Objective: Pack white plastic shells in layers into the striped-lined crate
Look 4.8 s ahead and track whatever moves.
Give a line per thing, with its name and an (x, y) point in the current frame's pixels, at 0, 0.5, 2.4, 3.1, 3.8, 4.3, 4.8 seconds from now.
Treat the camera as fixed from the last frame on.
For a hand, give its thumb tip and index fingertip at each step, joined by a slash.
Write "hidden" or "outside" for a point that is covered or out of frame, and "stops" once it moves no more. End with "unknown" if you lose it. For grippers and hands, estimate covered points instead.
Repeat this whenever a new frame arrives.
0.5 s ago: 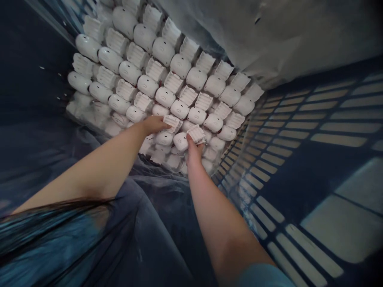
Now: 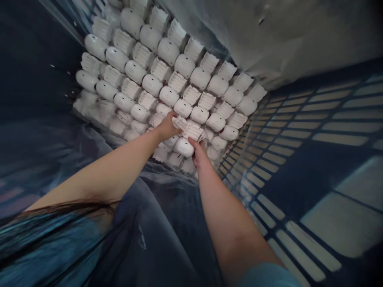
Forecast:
white plastic shell: (174, 132) hidden (28, 216) (23, 221) (18, 226) (14, 229) (23, 225)
white plastic shell: (189, 140) (190, 177) (44, 194) (33, 196) (43, 196) (17, 207) outside
right hand: (188, 138)/(194, 135) (192, 180)/(191, 159) (30, 198)/(42, 182) (36, 207)/(32, 188) (43, 196)/(39, 181) (25, 215)/(16, 196) outside

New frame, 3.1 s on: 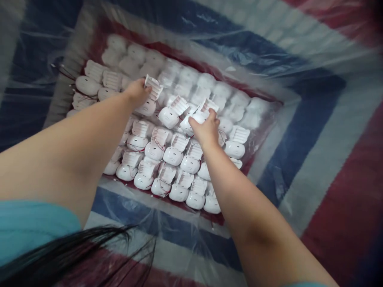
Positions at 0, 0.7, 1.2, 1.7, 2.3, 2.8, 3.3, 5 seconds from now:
white plastic shell: (174, 105) (171, 105) (167, 101) (167, 106) (164, 106) (164, 106) (166, 107) (166, 113)
white plastic shell: (203, 113) (202, 122) (206, 113) (216, 96) (217, 128) (203, 120) (202, 126) (204, 128)
right hand: (191, 119)/(210, 110) (204, 125)/(219, 118) (190, 117)/(216, 108) (198, 101)/(225, 95) (206, 131)/(229, 127) (191, 122)/(207, 118) (200, 137)/(207, 124) (177, 161)/(184, 150)

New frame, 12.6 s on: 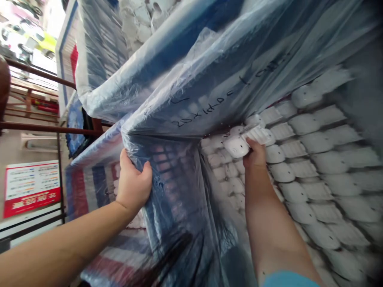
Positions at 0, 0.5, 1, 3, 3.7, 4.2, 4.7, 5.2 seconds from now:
stack of white plastic shells: (247, 142) (190, 231) outside hidden (129, 216) (137, 196) (133, 190) (133, 182)
left hand: (149, 161)/(134, 146) (149, 165)/(127, 148) outside (125, 192)/(131, 188) (119, 208)/(134, 205) (131, 192)/(138, 185) (128, 182)/(135, 179) (133, 175)/(137, 171)

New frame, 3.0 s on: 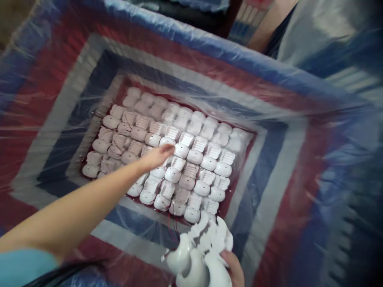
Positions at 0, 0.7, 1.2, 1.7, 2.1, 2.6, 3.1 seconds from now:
stack of white plastic shells: hidden (236, 218) (246, 191) (238, 178) (246, 168) (241, 133) (235, 134)
white plastic shell: hidden hidden hidden hidden (212, 153) (212, 138) (211, 127)
left hand: (170, 149)/(171, 147) (239, 201)/(227, 197) (243, 181)/(232, 170) (229, 157)/(220, 155) (217, 146)/(212, 142) unknown

